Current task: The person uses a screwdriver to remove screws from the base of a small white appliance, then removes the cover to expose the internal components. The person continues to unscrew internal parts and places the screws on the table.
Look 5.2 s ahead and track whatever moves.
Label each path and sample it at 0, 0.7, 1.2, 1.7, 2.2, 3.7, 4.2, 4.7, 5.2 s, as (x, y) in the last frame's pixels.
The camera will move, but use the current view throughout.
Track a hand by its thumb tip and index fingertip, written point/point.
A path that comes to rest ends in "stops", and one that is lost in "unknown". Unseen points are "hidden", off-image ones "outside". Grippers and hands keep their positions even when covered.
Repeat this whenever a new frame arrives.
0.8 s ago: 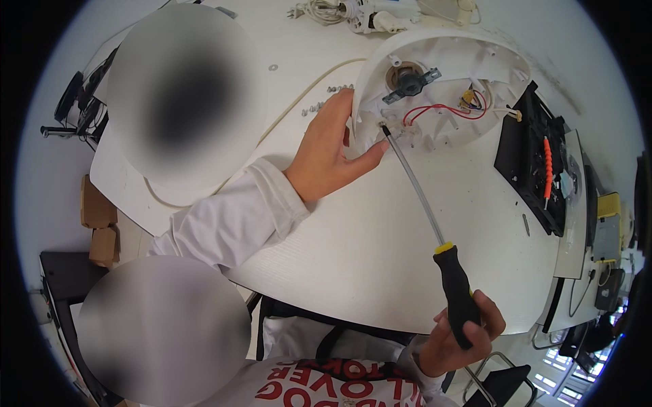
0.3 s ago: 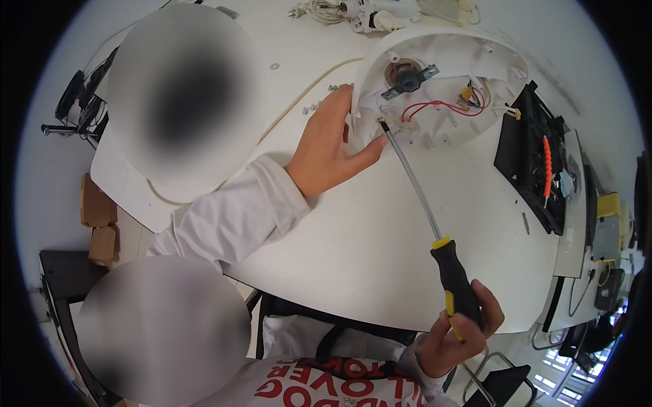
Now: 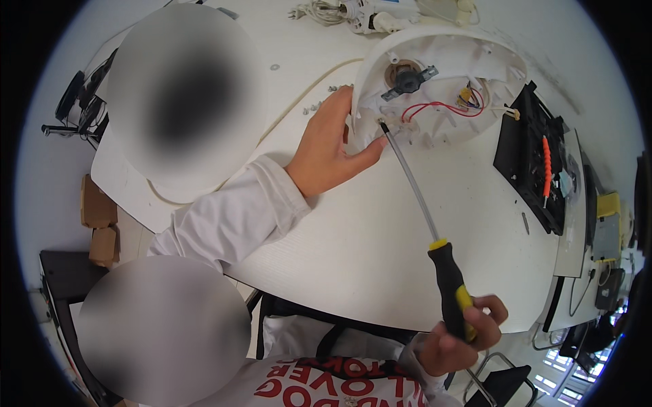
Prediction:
black and yellow screwdriver: (438, 246) (415, 258) (365, 242) (448, 265) (450, 259) (474, 269) (471, 271) stops
white plastic fan base with wiring: (438, 88) (439, 88) (443, 100) (436, 108) (422, 88) (448, 102) stops
left hand: (381, 144)/(365, 106) (381, 147)/(369, 103) (388, 152)/(373, 114) (372, 154)/(348, 99) (312, 125)/(328, 114) (386, 124)/(390, 117) (384, 125)/(402, 124) (381, 125)/(390, 124) (374, 124)/(391, 125)
right hand: (427, 316)/(439, 332) (430, 309)/(432, 316) (363, 279)/(343, 249) (407, 291)/(431, 273) (426, 304)/(463, 270) (448, 313)/(479, 288) (444, 315)/(474, 291) stops

